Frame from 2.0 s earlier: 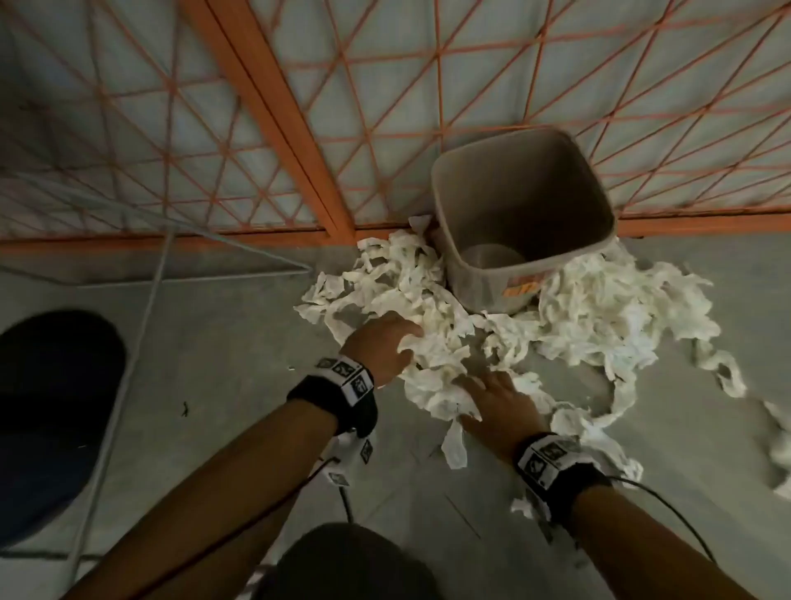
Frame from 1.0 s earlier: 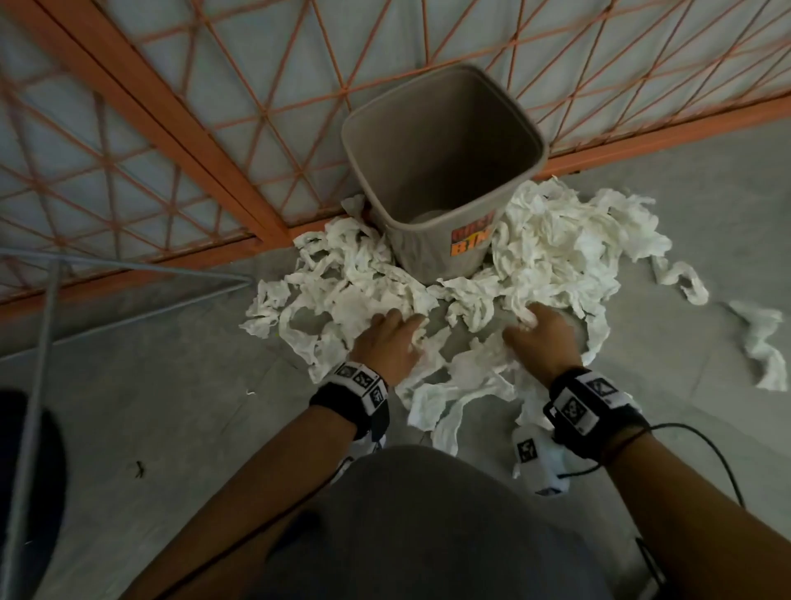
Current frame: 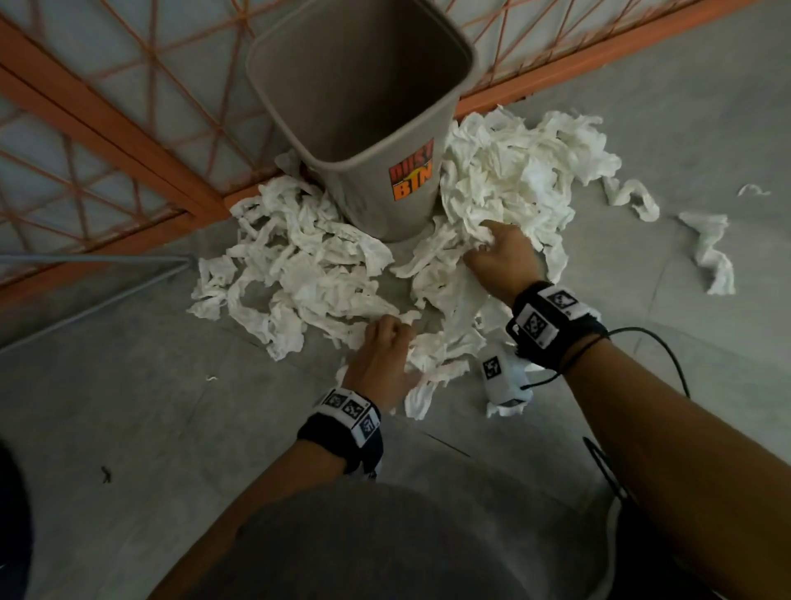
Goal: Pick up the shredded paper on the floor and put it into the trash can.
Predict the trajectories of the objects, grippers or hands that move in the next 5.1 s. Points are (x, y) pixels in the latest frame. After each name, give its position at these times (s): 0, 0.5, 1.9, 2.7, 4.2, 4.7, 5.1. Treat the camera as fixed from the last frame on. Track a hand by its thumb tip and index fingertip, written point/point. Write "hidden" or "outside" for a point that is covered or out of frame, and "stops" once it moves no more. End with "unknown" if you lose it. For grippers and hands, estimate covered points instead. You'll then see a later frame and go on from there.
bunch of white shredded paper: (445, 322) (460, 311) (490, 344) (441, 316) (505, 370) (497, 323) outside
left hand: (422, 375)/(408, 344) (425, 289)/(405, 290) (484, 327)/(471, 308) (425, 265)/(422, 268) (520, 365)/(531, 328) (497, 313)/(494, 296) outside
right hand: (470, 253)/(464, 245) (519, 282)/(551, 267) (534, 326)/(534, 320) (494, 344)/(484, 317) (496, 439)/(514, 402) (531, 347)/(531, 351) outside

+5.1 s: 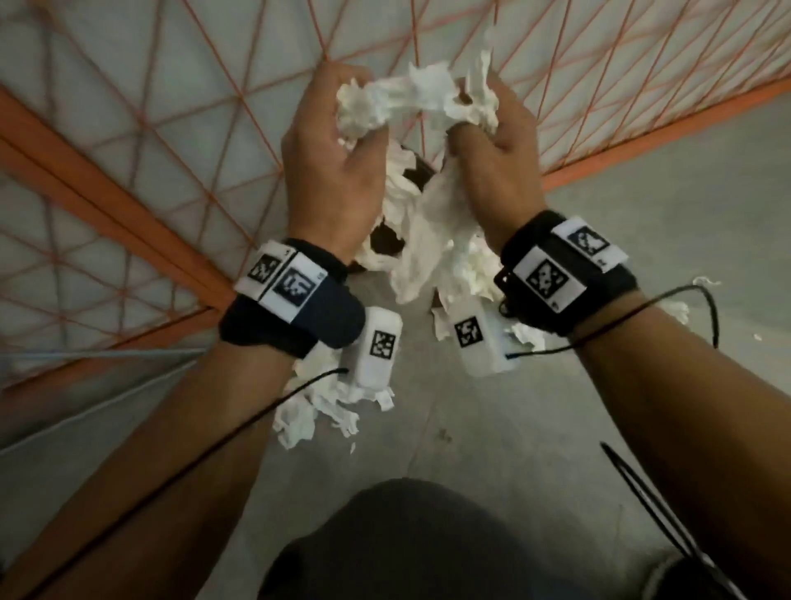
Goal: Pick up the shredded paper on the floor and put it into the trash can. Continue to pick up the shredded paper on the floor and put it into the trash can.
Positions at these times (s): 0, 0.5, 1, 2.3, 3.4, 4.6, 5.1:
bunch of white shredded paper: (418, 155) (401, 231) (401, 231) (401, 231) (401, 231) (401, 231) hidden
heap of white shredded paper: (476, 272) (476, 272) (476, 272) (505, 269) (494, 275) (495, 293) (498, 217)
left hand: (377, 113)/(369, 102) (345, 219)/(350, 193) (530, 255)/(547, 235) (483, 304)/(490, 282) (473, 322)/(493, 303) (492, 348)/(488, 341) (470, 159)/(480, 166)
right hand: (452, 133)/(437, 115) (393, 168)/(368, 170) (579, 242)/(553, 244) (531, 270)/(534, 279) (519, 294)/(508, 243) (506, 330)/(514, 328) (521, 178)/(511, 159)

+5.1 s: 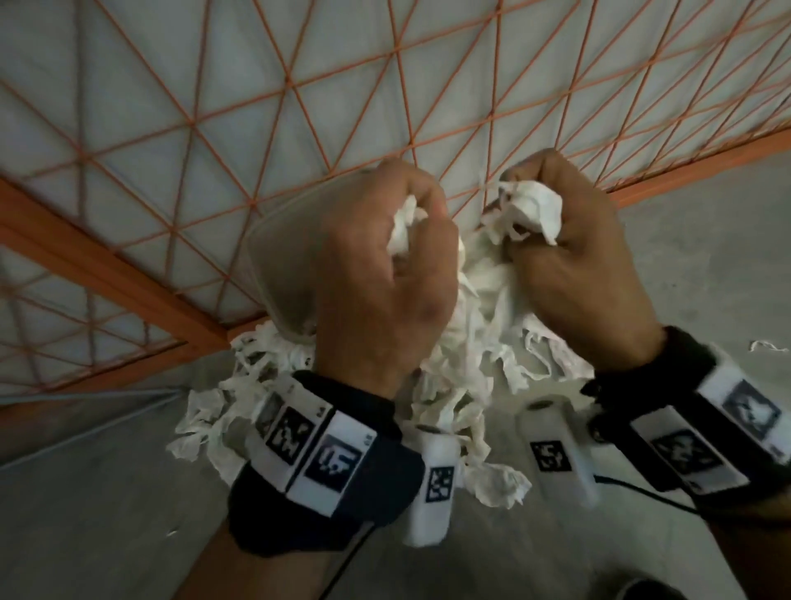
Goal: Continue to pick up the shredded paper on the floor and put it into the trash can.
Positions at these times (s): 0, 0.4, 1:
heap of white shredded paper: (476, 285) (362, 219) (369, 282)
left hand: (425, 214)/(438, 225) (323, 179)/(333, 166) (522, 306)/(542, 284)
right hand: (508, 235)/(493, 209) (348, 173)/(344, 180) (544, 260)/(532, 246)

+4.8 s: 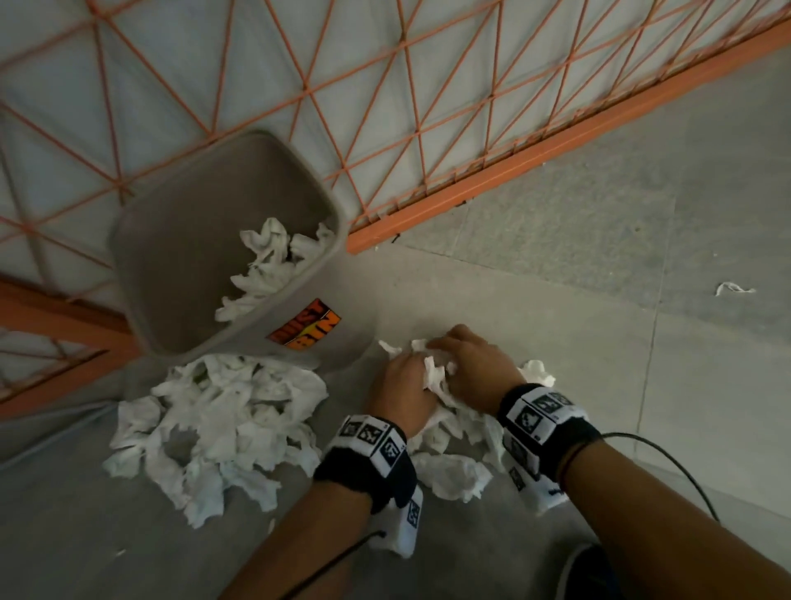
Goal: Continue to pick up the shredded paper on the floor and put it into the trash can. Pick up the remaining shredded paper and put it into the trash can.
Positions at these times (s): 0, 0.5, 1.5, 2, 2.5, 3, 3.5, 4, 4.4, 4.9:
bunch of white paper strips: (451, 402) (400, 389) (312, 209) (266, 247) (254, 257) stops
pile of white shredded paper: (220, 427) (220, 427) (220, 427) (220, 427) (188, 429) (214, 424) (217, 424) (213, 438) (278, 429) (284, 447)
left hand: (433, 383)/(435, 371) (370, 385)/(363, 355) (264, 270)/(232, 184) (224, 306)/(206, 226) (187, 410)/(186, 386) (225, 440)/(231, 426) (188, 470)/(169, 465) (177, 462)/(188, 473) (303, 462)/(286, 408) (260, 464)/(246, 463)
right hand: (442, 374)/(427, 347) (417, 483)/(410, 409) (234, 173)/(183, 174) (240, 237)/(192, 218) (373, 421)/(342, 439) (411, 468)/(378, 486) (296, 424)/(284, 394) (332, 401)/(343, 399) (382, 344)/(388, 305) (347, 421)/(352, 422)

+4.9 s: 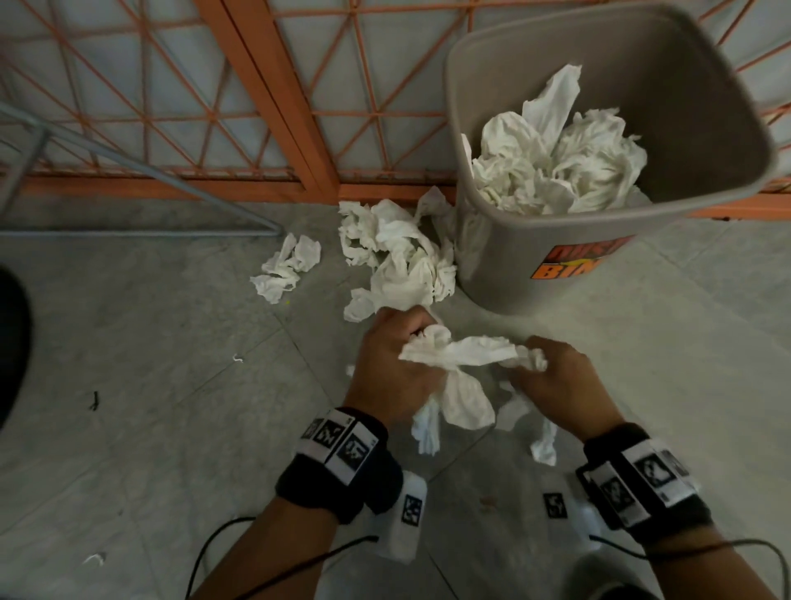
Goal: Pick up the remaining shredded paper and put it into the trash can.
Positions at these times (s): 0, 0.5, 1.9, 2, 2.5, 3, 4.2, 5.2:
pile of white shredded paper: (451, 359) (408, 298) (303, 285) (276, 285) (399, 324) outside (581, 127) (581, 127)
small clump of white paper scraps: hidden hidden (388, 262) (388, 262) (388, 262) hidden (402, 257) (409, 265)
left hand: (437, 363)/(429, 354) (398, 301)/(385, 260) (282, 251)/(281, 238) (251, 252)/(246, 240) (389, 333)/(395, 314) outside (388, 254)/(398, 198) (416, 270)/(407, 262)
right hand: (509, 369)/(522, 374) (410, 321)/(410, 298) (466, 347)/(456, 335) (476, 346)/(464, 338) (475, 335)/(487, 389) outside (439, 348)/(407, 303) (454, 365)/(429, 351)

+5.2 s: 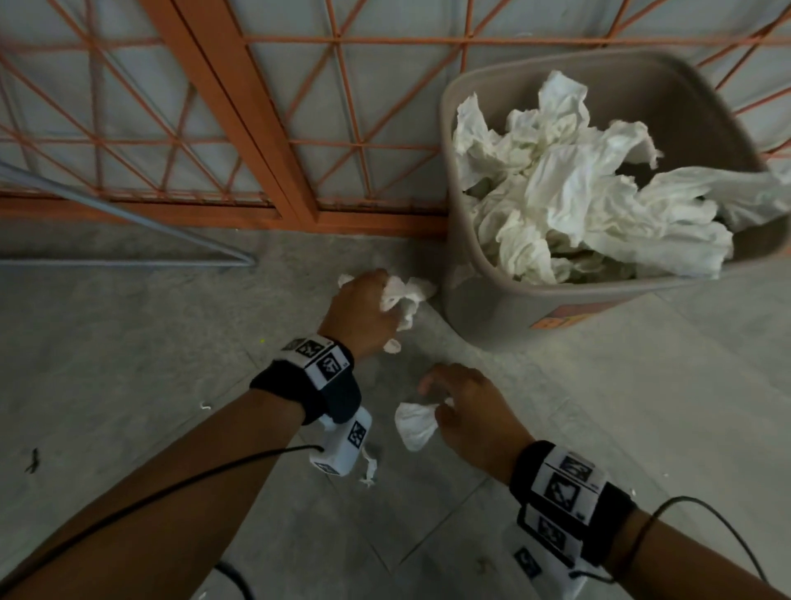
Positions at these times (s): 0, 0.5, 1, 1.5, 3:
small clump of white paper scraps: (398, 301) (348, 299) (417, 300) (326, 333) (573, 224)
left hand: (406, 305)/(396, 296) (370, 303)/(348, 287) (420, 304)/(414, 284) (336, 334)/(325, 340) (562, 235)/(582, 204)
right hand: (448, 409)/(422, 394) (381, 455)/(372, 445) (407, 445)/(399, 428) (369, 466)/(377, 456) (621, 239)/(588, 246)

